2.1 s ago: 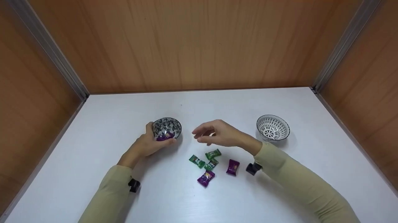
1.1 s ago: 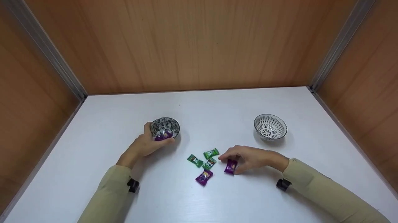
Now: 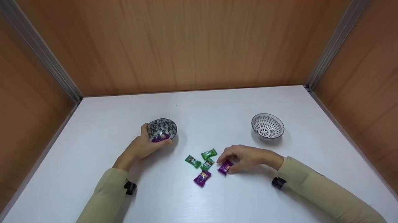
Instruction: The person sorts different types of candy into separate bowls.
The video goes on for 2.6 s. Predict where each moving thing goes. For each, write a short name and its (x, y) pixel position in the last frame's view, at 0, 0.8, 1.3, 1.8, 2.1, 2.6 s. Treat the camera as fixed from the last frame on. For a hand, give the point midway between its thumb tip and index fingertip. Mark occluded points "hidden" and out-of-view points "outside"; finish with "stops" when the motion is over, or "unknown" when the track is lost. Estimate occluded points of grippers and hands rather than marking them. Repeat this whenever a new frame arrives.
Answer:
purple wrapped candy: (226, 167) (224, 167) (223, 168) (220, 166) (215, 163) (202, 154)
right hand: (221, 168) (219, 169) (219, 170) (215, 167) (212, 165) (199, 156)

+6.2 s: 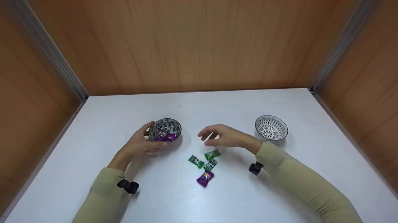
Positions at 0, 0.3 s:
right hand: (198, 141) (211, 153)

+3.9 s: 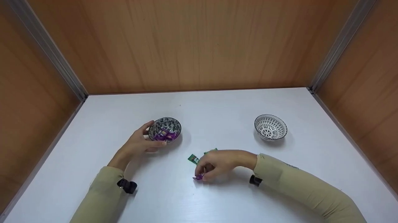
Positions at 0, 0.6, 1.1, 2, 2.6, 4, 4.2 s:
purple wrapped candy: (200, 177) (195, 167) (191, 162) (182, 135) (174, 134) (170, 135) (170, 134)
left hand: (156, 132) (156, 132) (156, 133) (156, 132) (156, 132) (152, 130) (148, 126)
right hand: (197, 179) (191, 167) (188, 164) (179, 137) (171, 134) (174, 136) (182, 132)

